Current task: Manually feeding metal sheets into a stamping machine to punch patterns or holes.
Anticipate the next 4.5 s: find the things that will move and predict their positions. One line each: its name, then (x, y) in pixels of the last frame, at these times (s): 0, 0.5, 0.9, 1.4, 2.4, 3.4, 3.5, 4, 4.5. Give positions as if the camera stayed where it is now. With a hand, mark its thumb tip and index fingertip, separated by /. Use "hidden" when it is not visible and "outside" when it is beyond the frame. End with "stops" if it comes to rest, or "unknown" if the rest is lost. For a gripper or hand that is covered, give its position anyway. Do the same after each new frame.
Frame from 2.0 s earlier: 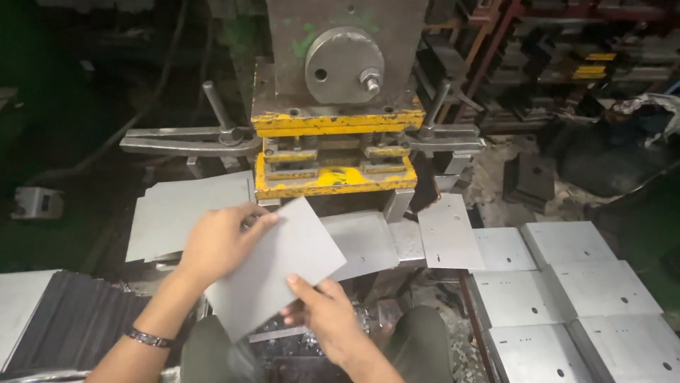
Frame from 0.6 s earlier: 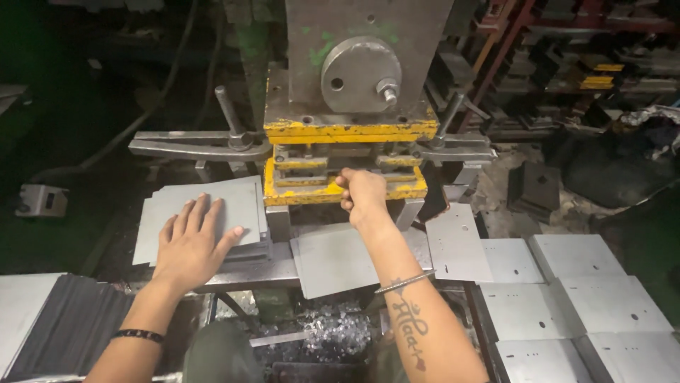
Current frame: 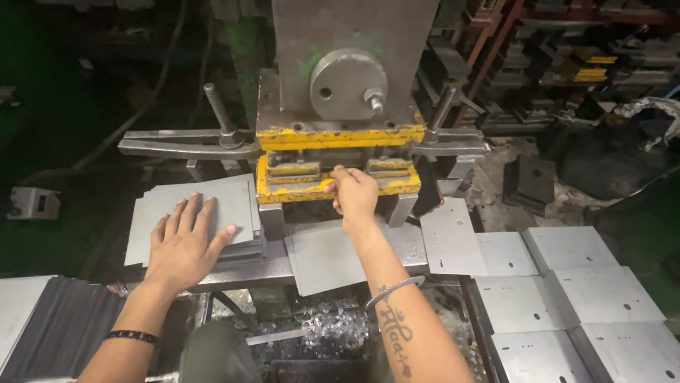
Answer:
grey metal sheet: (336, 167) (330, 171) (333, 174) (327, 261) stops
grey metal sheet: (194, 215) (194, 215) (194, 215) (208, 208) (344, 204) (336, 185) (331, 177) (331, 169) (332, 171)
left hand: (231, 231)/(207, 198) (232, 232)/(208, 199) (231, 233)/(206, 198) (194, 211)/(180, 197) (245, 236)/(220, 199) (243, 250)/(213, 197) stops
right hand: (337, 167)/(332, 176) (339, 160)/(339, 164) (343, 177)/(336, 183) (359, 282)/(345, 300) (348, 203)/(347, 198) (348, 192)/(344, 196) (343, 187)/(336, 189) (331, 170)/(322, 183) (335, 171)/(331, 172)

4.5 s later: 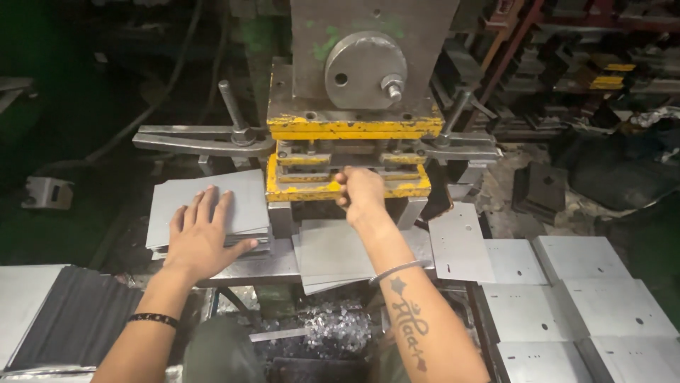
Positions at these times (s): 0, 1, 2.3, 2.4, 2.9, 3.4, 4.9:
grey metal sheet: (344, 168) (346, 168) (349, 180) (355, 197) (357, 250) stops
grey metal sheet: (207, 207) (207, 207) (207, 207) (207, 207) (202, 201) (284, 274) (347, 167)
left hand: (254, 244)/(225, 190) (254, 243)/(225, 189) (254, 246)/(224, 192) (254, 245)/(224, 192) (211, 227)/(209, 202) (293, 218)/(274, 209) (249, 222)/(222, 189)
right hand: (347, 169)/(342, 169) (351, 169)/(343, 174) (356, 183)/(356, 188) (361, 218)/(363, 225) (360, 280)/(351, 298) (298, 295)/(291, 288) (351, 166)/(346, 169)

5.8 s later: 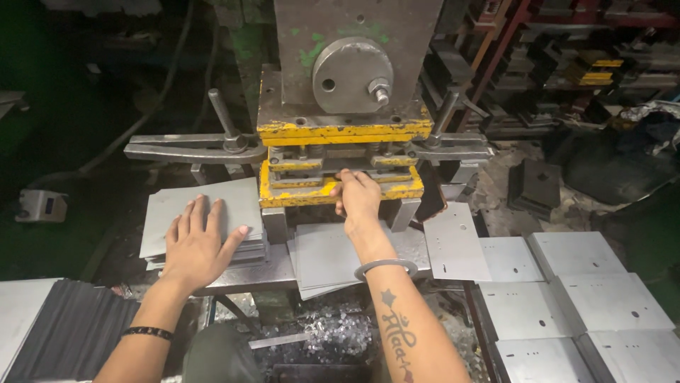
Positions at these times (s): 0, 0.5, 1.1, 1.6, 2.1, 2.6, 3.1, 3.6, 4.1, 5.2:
grey metal sheet: (339, 172) (337, 173) (335, 171) (333, 188) (333, 260) stops
grey metal sheet: (201, 215) (201, 215) (201, 215) (201, 215) (196, 227) (275, 283) (336, 181) (336, 173) stops
left hand: (242, 232)/(214, 199) (242, 230)/(214, 199) (242, 231)/(213, 200) (242, 232)/(213, 201) (212, 247)/(215, 219) (278, 237)/(263, 230) (238, 235)/(211, 201) stops
right hand: (345, 171)/(337, 176) (345, 171)/(337, 177) (341, 169)/(339, 169) (346, 201)/(345, 206) (357, 283)/(349, 299) (299, 293)/(295, 280) (353, 191)/(350, 191) (345, 176)/(335, 176) stops

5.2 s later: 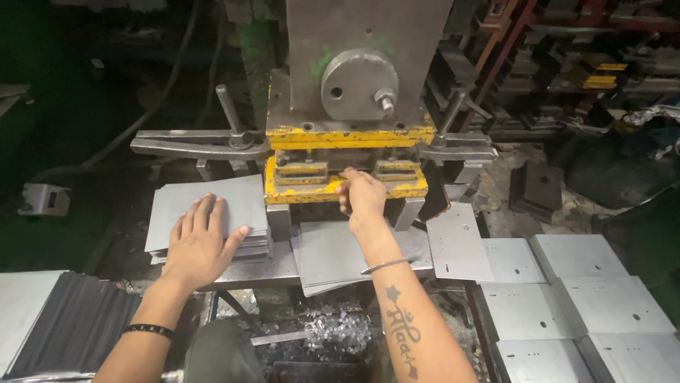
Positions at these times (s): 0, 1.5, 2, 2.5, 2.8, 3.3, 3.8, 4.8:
grey metal sheet: (342, 171) (344, 257) stops
grey metal sheet: (206, 212) (257, 261) (347, 199) (344, 174) (344, 171) (343, 171) (342, 171) (348, 182)
left hand: (243, 231)/(216, 199) (254, 197)/(240, 218) (248, 238)/(218, 199) (256, 246)/(220, 199) (257, 247)/(220, 199) (256, 247)/(219, 199) (255, 244)/(219, 198) (255, 249)/(219, 200)
right hand: (346, 171)/(342, 174) (302, 299)/(290, 289) (364, 213)/(359, 214) (348, 173)/(341, 175) (342, 174)/(339, 174) (346, 170)/(341, 175) (346, 170)/(340, 178) (356, 189)/(353, 193)

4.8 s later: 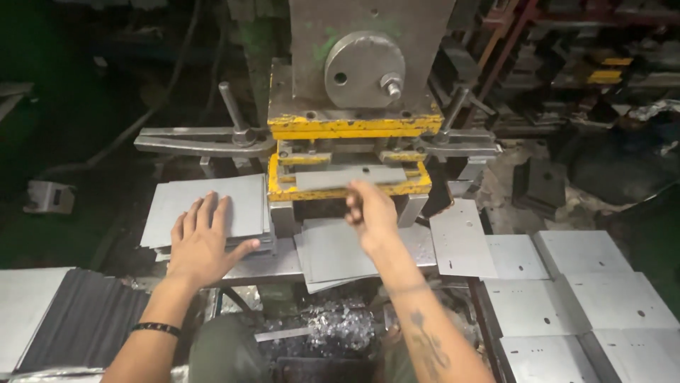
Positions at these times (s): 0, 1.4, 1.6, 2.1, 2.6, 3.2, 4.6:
grey metal sheet: (350, 178) (337, 252) (337, 252) (337, 252) (337, 252) (337, 252) hidden
grey metal sheet: (204, 210) (347, 182) (342, 181) (337, 170) (342, 168) (341, 168) (337, 250)
left hand: (256, 246)/(221, 197) (249, 226)/(223, 195) (250, 226)/(223, 195) (250, 228)/(223, 197) (250, 227)/(222, 198) (249, 227)/(222, 197) (236, 251)/(229, 207)
right hand: (357, 185)/(354, 189) (363, 186)/(359, 185) (361, 184)/(354, 189) (354, 182)/(346, 182) (342, 170)/(337, 169) (346, 166)/(343, 175) (376, 281)/(368, 295)

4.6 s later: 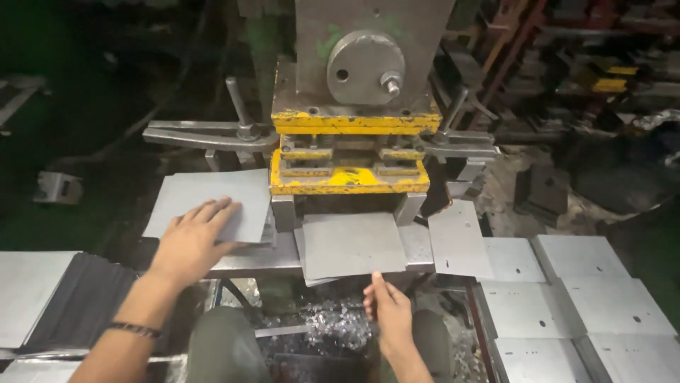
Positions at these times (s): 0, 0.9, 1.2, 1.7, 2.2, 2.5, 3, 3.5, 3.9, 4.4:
grey metal sheet: (208, 205) (345, 188) (344, 164) stops
left hand: (236, 243)/(230, 199) (248, 211)/(223, 183) (251, 217)/(223, 184) stops
right hand: (374, 277)/(366, 291) (366, 197)/(361, 195) (354, 178)/(347, 177) (340, 165)/(334, 168) (346, 161)/(343, 162) (346, 160)/(344, 162) (347, 161)/(344, 165) (344, 165)/(346, 168) (344, 161)/(350, 166) (348, 166)/(349, 171)

